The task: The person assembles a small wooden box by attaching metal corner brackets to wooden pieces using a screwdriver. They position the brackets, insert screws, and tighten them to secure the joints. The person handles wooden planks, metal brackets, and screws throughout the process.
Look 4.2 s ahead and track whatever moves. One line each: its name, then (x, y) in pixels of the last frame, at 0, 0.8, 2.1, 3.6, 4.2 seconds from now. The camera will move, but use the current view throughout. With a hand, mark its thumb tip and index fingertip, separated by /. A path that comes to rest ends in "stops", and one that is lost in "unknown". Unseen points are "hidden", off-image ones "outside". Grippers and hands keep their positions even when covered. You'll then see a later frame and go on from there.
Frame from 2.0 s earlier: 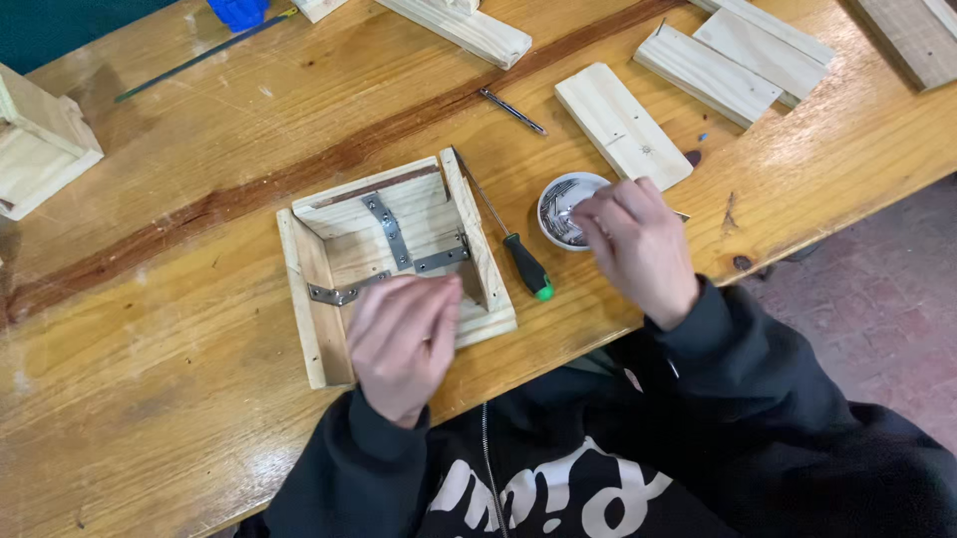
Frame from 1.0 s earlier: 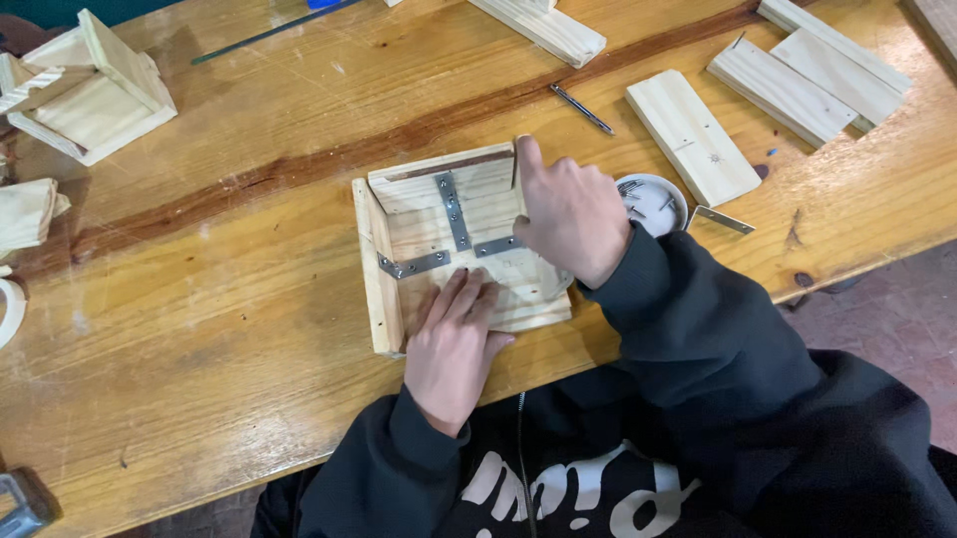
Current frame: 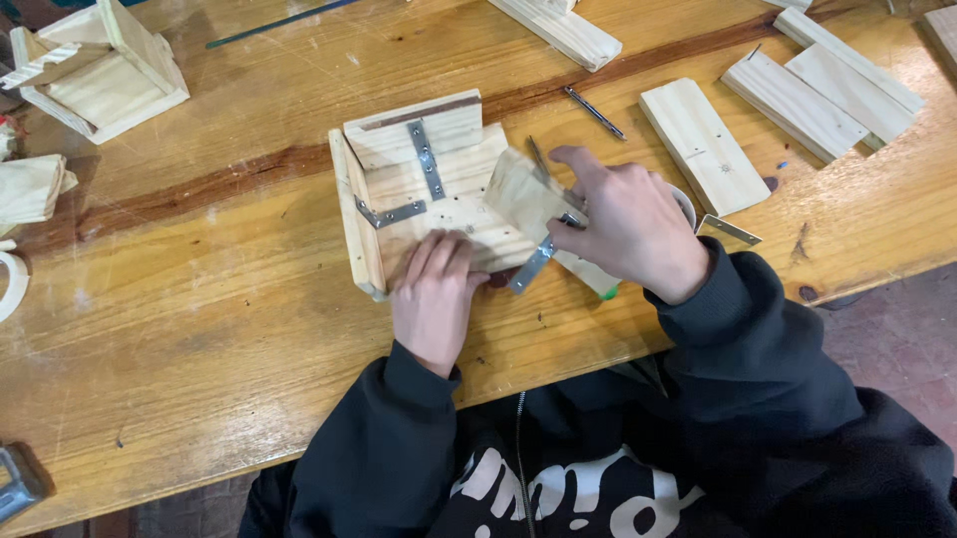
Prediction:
wooden side panel with screw holes: (544, 217) (502, 244) (437, 209) (446, 213) (447, 213)
metal corner bracket: (541, 256) (544, 281) (464, 220) (470, 227) (472, 227)
black and green screwdriver: (538, 158) (538, 158) (615, 269) stops
left hand: (486, 278)/(469, 244) (519, 263)/(486, 240) (442, 223)/(431, 226) (448, 231)/(441, 236) (449, 231)/(441, 241)
right hand: (550, 229)/(560, 158) (496, 264)/(509, 216) (625, 284)/(620, 253) (624, 280)/(630, 262) (624, 284)/(634, 271)

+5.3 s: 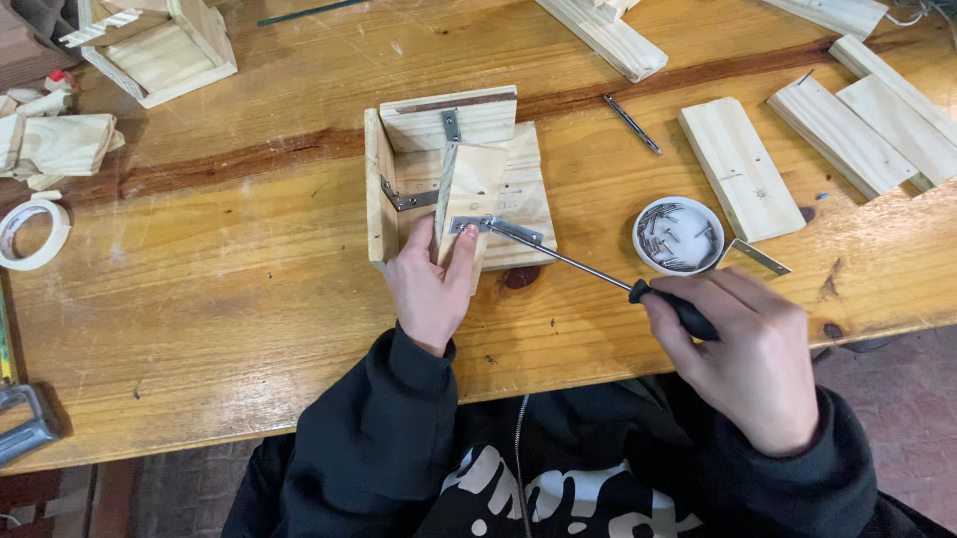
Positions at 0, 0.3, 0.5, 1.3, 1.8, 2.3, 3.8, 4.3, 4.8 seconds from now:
wooden side panel with screw holes: (470, 209) (470, 210) (470, 210) (471, 209) (469, 211) (467, 213) (489, 226) (521, 226) (508, 221)
metal corner bracket: (495, 226) (495, 224) (494, 225) (495, 224) (495, 226) (493, 228) (516, 240) (539, 245) (534, 241)
black and green screwdriver: (631, 290) (630, 291) (632, 290) (633, 291) (636, 290) (634, 295) (599, 251) (589, 201) (589, 201)
left hand: (470, 229)/(460, 231) (469, 228)/(461, 231) (471, 229)/(461, 233) (472, 228)/(457, 249) (470, 229)/(463, 236) (468, 234)/(459, 242) (491, 244)/(479, 229) (519, 244)/(504, 224) (504, 248)/(494, 230)
right hand: (651, 296)/(656, 290) (635, 314)/(656, 278) (668, 294)/(663, 292) (651, 298)/(651, 294) (649, 297)/(661, 287) (643, 309)/(651, 286) (597, 268)/(610, 256) (542, 257)/(552, 248) (551, 259)/(545, 261)

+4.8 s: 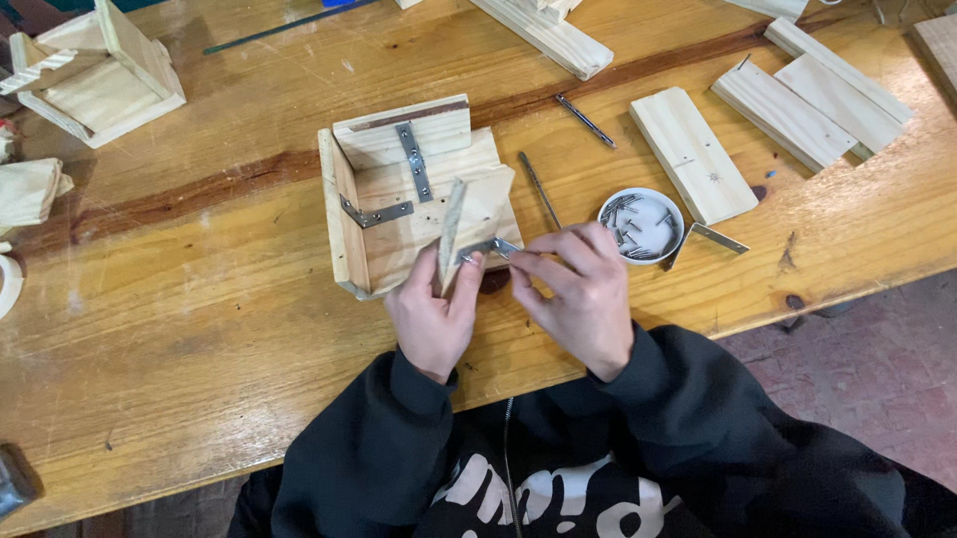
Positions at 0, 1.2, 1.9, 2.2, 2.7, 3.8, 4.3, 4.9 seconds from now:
wooden side panel with screw holes: (471, 229) (463, 233) (440, 230) (438, 227) (437, 227) (437, 227) (420, 222) (422, 225)
metal corner bracket: (498, 247) (494, 248) (472, 241) (463, 241) (465, 239) (464, 240) (451, 241) (451, 243)
black and green screwdriver: (547, 203) (574, 249) (598, 280) (605, 298) (601, 298) (603, 294) (582, 288) (585, 289)
left hand: (470, 256)/(458, 239) (468, 255)/(452, 244) (445, 252)/(435, 246) (438, 254)/(426, 239) (438, 255)/(426, 236) (439, 256)/(417, 236) (425, 255)/(404, 236) (427, 257)/(407, 236)
right hand: (516, 262)/(511, 265) (569, 281)/(588, 252) (607, 297)/(609, 271) (615, 315)/(615, 286) (615, 311)/(613, 294) (609, 309)/(614, 294) (600, 285)/(606, 310) (609, 289)/(605, 298)

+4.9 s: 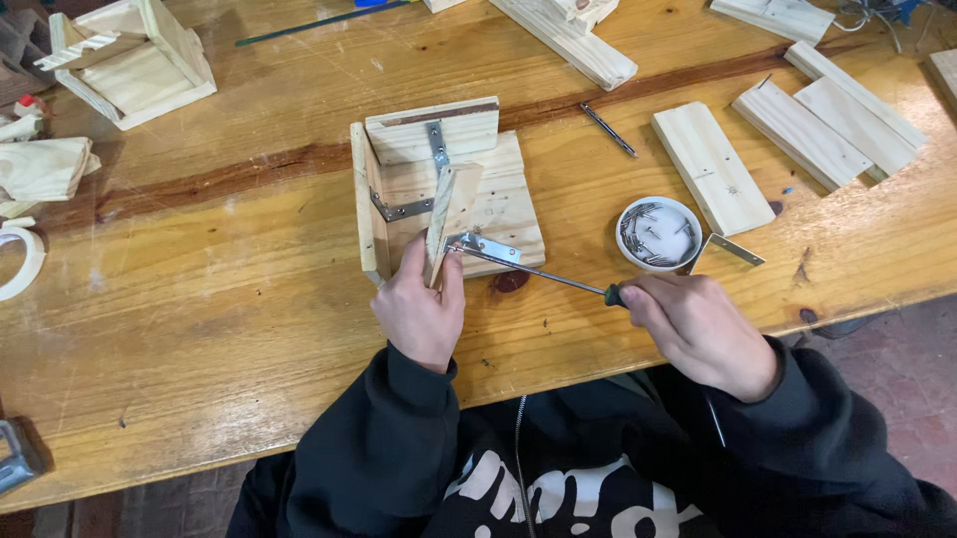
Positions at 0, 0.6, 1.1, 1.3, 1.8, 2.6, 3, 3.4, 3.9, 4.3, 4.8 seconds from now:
black and green screwdriver: (606, 293) (607, 295) (611, 294) (609, 295) (610, 297) (617, 296) (617, 300) (610, 304) (643, 272) (604, 253) (597, 253)
right hand: (631, 294)/(625, 304) (634, 295)/(629, 312) (634, 290)/(618, 291) (629, 299)/(619, 296) (637, 299)/(621, 301) (622, 313)/(631, 291) (631, 313)/(634, 279) (639, 301)/(615, 287) (658, 283)/(652, 266) (607, 266)/(615, 253) (498, 274)/(502, 256)

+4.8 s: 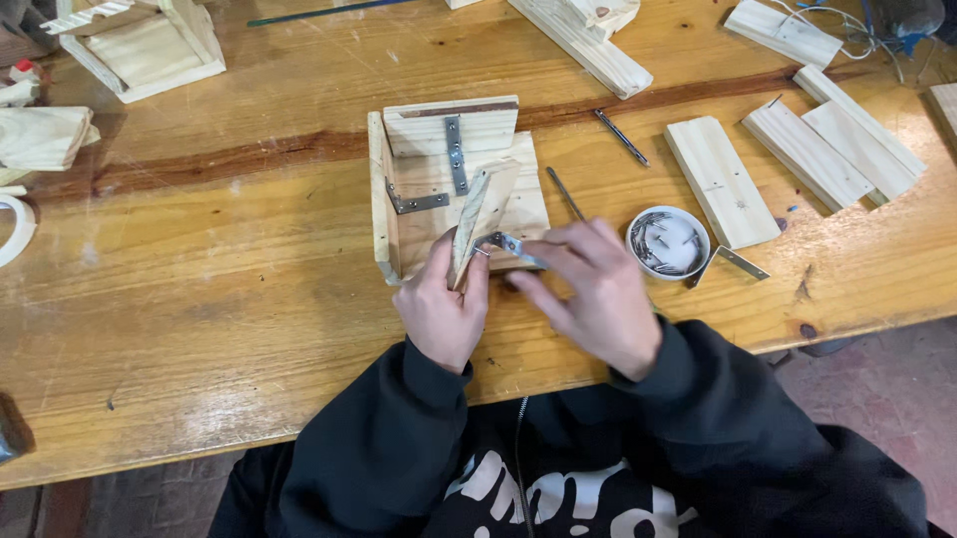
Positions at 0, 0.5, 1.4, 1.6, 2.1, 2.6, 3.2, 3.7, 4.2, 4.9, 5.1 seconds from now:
wooden side panel with screw holes: (481, 223) (491, 223) (488, 231) (498, 238) (530, 266) (517, 308) (521, 322) (499, 324) stops
metal corner bracket: (507, 242) (503, 242) (512, 245) (520, 253) (548, 283) (634, 242) (692, 232) (734, 259) (729, 253) (722, 252) (733, 249)
left hand: (482, 249)/(462, 229) (483, 259)/(469, 232) (487, 251)/(471, 231) (495, 256)/(489, 237) (526, 279)/(524, 270) (514, 287)/(510, 264) (515, 303)/(504, 280) (681, 334)/(668, 321) (684, 305)/(669, 293) (696, 293)/(673, 293) (701, 307)/(668, 303)
right hand: (517, 271)/(523, 253) (494, 255)/(495, 259) (629, 237)/(630, 233) (673, 248)/(675, 244) (565, 325)/(557, 297) (673, 270)/(669, 270) (754, 252)/(749, 236) (782, 288)/(772, 280) (770, 284)/(766, 279) (745, 279)/(748, 269) (750, 279)/(759, 268)

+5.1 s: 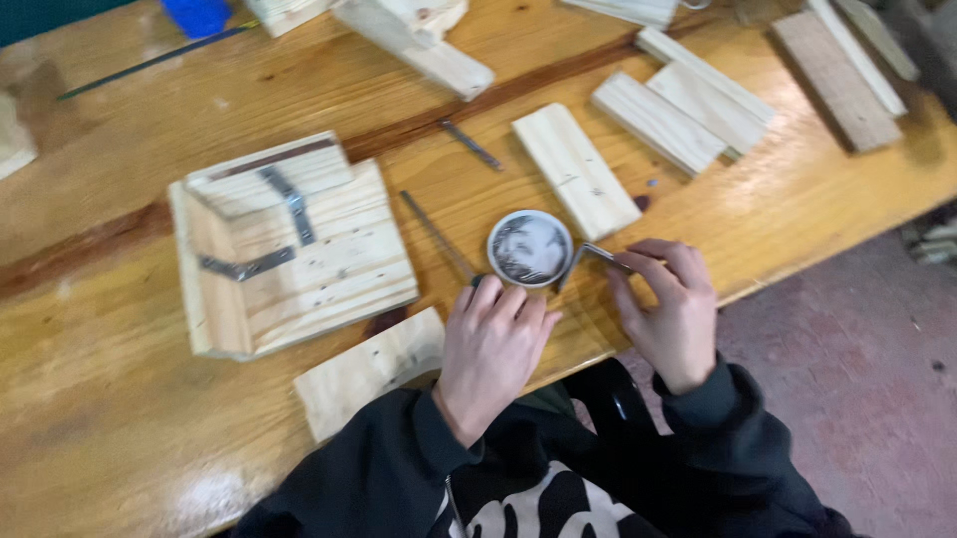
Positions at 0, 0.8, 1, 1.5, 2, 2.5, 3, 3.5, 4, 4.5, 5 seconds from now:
partly assembled wooden box: (290, 247) (290, 247) (290, 247) (290, 247) (290, 247) (290, 247) (300, 237) (291, 233) (280, 266) (288, 292) (294, 302)
wooden side panel with screw holes: (372, 372) (399, 367) (412, 354) (590, 160) (577, 163) (581, 164) stops
left hand: (562, 316)/(532, 316) (388, 421)/(337, 354) (385, 398)/(349, 328) (557, 273)/(553, 237) (595, 251)/(569, 219) (573, 257)/(555, 217) (427, 282)/(390, 244) (404, 301)/(355, 252) (378, 351)/(346, 301) (365, 393)/(345, 337) (362, 373)/(341, 333)
right hand: (612, 271)/(617, 259) (456, 382)/(407, 317) (473, 388)/(434, 301) (586, 224)/(645, 173) (576, 217)/(622, 174) (577, 210)/(628, 158) (456, 320)/(456, 282) (416, 313)/(387, 285) (387, 371)/(365, 335) (383, 414)/(364, 377) (474, 296)/(475, 269)

